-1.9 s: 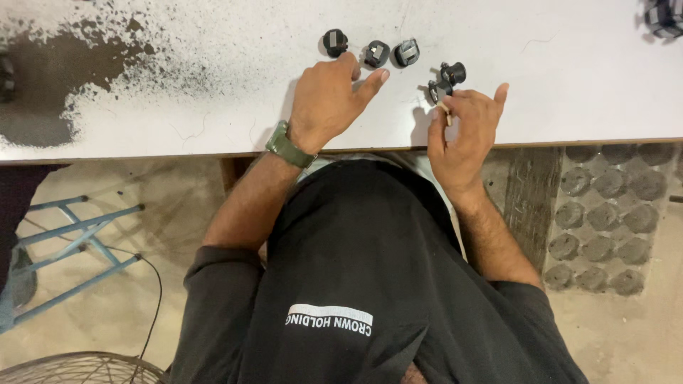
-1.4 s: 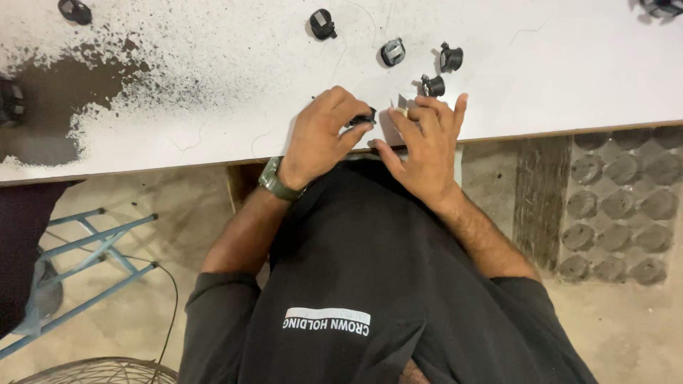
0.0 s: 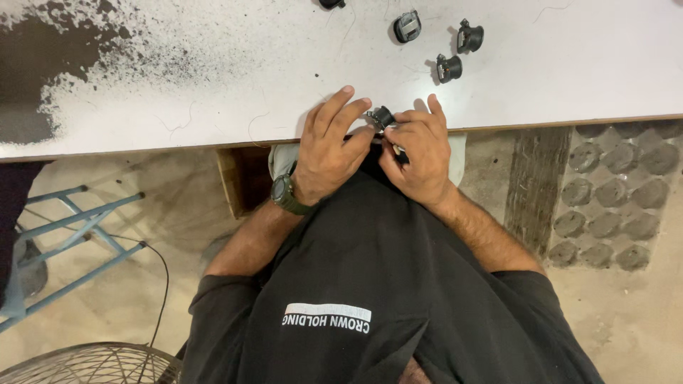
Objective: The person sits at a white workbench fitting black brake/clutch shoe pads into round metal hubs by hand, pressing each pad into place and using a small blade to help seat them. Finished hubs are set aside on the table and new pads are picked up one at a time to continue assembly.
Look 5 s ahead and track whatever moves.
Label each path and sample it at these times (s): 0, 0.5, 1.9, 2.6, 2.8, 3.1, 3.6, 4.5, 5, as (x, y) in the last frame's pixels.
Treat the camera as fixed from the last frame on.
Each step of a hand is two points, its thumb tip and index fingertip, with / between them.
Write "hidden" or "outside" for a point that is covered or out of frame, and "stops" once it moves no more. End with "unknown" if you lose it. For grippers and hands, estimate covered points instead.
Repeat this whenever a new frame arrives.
small blade with taped handle: (397, 150) (394, 152) (397, 102) (399, 104) (406, 107) (398, 154) (408, 147) (386, 73) (398, 101)
small black plastic bobbin: (381, 118) (380, 120) (376, 121) (375, 124) (377, 123) (383, 121) (392, 115) (424, 88) (443, 71)
small black plastic bobbin: (407, 27) (407, 27) (407, 27) (407, 27) (407, 27) (407, 27) (407, 27) (362, 109) (381, 119)
left hand: (368, 133)/(367, 132) (366, 132)/(364, 127) (355, 127)/(355, 122) (357, 128)/(354, 122) (363, 129)/(359, 124) (370, 131)/(365, 126) (379, 127)/(374, 119) (342, 109)/(359, 97) (367, 134)/(369, 120)
right hand: (388, 141)/(389, 136) (386, 142)/(388, 140) (376, 134)/(384, 113) (378, 136)/(383, 113) (391, 133)/(396, 120) (389, 146)/(393, 142) (400, 133)/(398, 129) (371, 121)/(373, 81) (376, 129)/(393, 110)

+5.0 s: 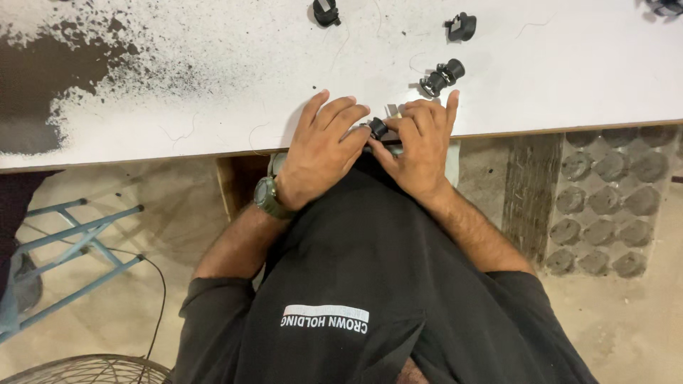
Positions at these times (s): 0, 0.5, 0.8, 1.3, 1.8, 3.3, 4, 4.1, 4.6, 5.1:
small blade with taped handle: (393, 112) (389, 153) (394, 159) (392, 165) (394, 170) (379, 115) (390, 161) (391, 162) (395, 166) (389, 128)
small black plastic bobbin: (377, 128) (375, 130) (375, 128) (377, 130) (376, 129) (368, 134) (375, 133) (377, 133) (379, 132) (419, 78)
left hand: (363, 143)/(365, 130) (363, 145)/(362, 138) (361, 144)/(363, 138) (367, 143)/(366, 136) (366, 142)/(365, 139) (353, 138)/(353, 131) (360, 141)/(356, 136) (361, 141)/(357, 137) (367, 143)/(362, 138) (350, 17)/(338, 8)
right hand: (372, 139)/(388, 121) (385, 154)/(391, 149) (386, 148)/(387, 148) (385, 153)/(386, 151) (384, 151)/(385, 156) (364, 147)/(373, 126) (382, 152)/(384, 148) (383, 151)/(385, 148) (386, 149)/(384, 147) (393, 144)/(383, 136)

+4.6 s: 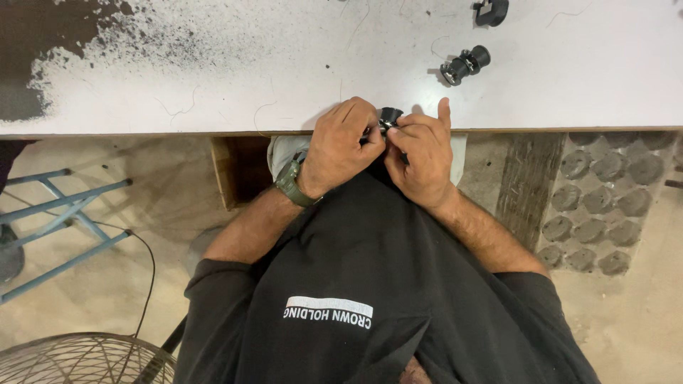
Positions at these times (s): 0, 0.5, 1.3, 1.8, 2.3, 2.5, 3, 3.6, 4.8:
small blade with taped handle: (402, 156) (398, 115) (403, 95) (408, 98) (408, 97) (408, 98) (412, 94) (398, 142) (392, 149)
small black plastic bobbin: (388, 118) (438, 64) stops
small black plastic bobbin: hidden outside (384, 114) stops
left hand: (375, 129)/(371, 124) outside (370, 124)/(388, 95) (364, 120)/(361, 113) (363, 120)/(365, 96) (364, 124)/(363, 119) (362, 136)/(345, 108) (370, 120)/(368, 116) (367, 121)/(367, 121)
right hand: (393, 137)/(393, 135) (401, 132)/(392, 123) (382, 126)/(395, 108) (385, 125)/(400, 113) (386, 125)/(400, 111) (386, 126)/(401, 113) (384, 129)/(402, 111) (389, 133)/(393, 127) (386, 133)/(385, 133)

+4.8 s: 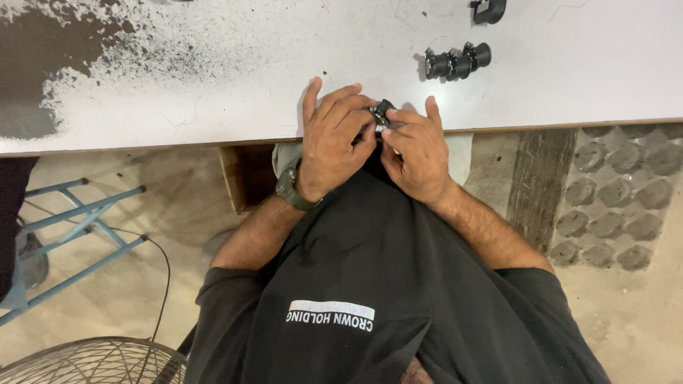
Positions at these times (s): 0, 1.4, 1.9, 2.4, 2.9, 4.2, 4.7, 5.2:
small blade with taped handle: (395, 150) (400, 88) (394, 95) (392, 95) (398, 150) (511, 86) (479, 71) (363, 136)
round metal hub with black poles: outside outside outside outside outside outside outside (249, 14)
left hand: (369, 124)/(368, 124) (356, 120)/(358, 113) (351, 123)/(353, 119) (357, 118)/(356, 114) (370, 125)/(363, 124) (502, 53)/outside (357, 122)/(364, 78) unknown
right hand: (389, 134)/(387, 135) (376, 120)/(389, 100) (368, 126)/(383, 107) (370, 128)/(384, 108) (390, 146)/(396, 139) (506, 94)/(531, 82) (469, 80)/(475, 76) (360, 144)/(362, 139)

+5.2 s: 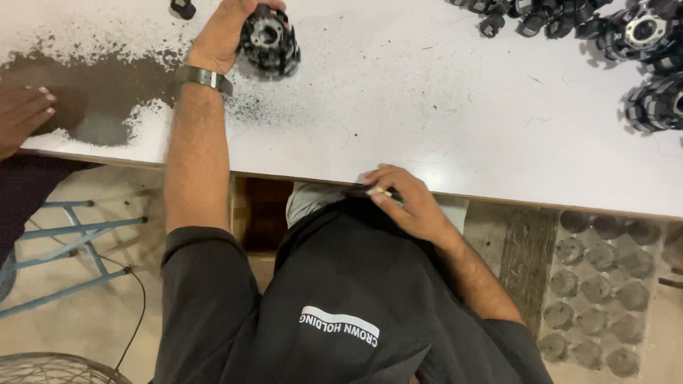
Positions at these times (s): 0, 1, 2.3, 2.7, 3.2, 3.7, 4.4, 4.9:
small blade with taped handle: (376, 191) (429, 178) (416, 181) (416, 183) (414, 183) (416, 184) (423, 179) (421, 177)
round metal hub with black poles: (313, 87) (401, 165) (396, 165) stops
round metal hub with black poles: (269, 61) (283, 91) stops
right hand: (372, 197)/(374, 193) (427, 184)/(442, 176) (411, 180)/(418, 172) (411, 182)/(416, 173) (409, 180)/(415, 173) (409, 183)/(417, 175) (418, 178)/(424, 171) (412, 172)/(418, 168)

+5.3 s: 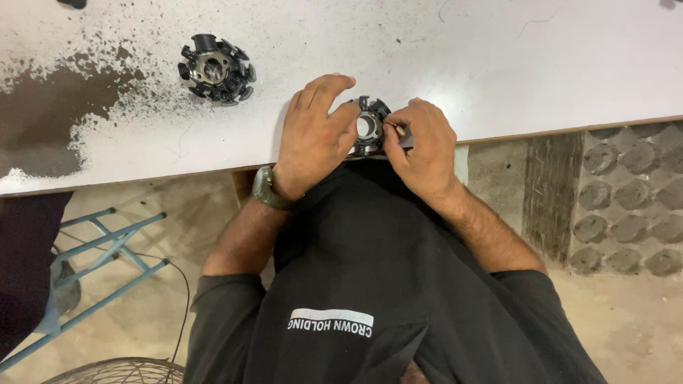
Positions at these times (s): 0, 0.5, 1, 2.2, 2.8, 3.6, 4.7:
small blade with taped handle: (399, 130) (392, 136) (391, 136) (434, 109) (391, 137) (384, 133) (399, 127)
round metal hub with black poles: (365, 126) (369, 127) (370, 128) (468, 22) stops
round metal hub with black poles: (215, 68) (215, 68) (215, 68) (360, 127) stops
left hand: (353, 123)/(355, 112) (357, 117)/(358, 107) (353, 127)/(353, 116) (371, 151)/(374, 80) (365, 130)/(357, 119) (364, 132)/(361, 121) (353, 123)/(342, 113)
right hand: (388, 126)/(393, 120) (383, 133)/(386, 124) (384, 132)/(386, 125) (435, 116)/(444, 109) (386, 137)/(389, 129) (379, 130)/(379, 123) (391, 123)/(393, 116)

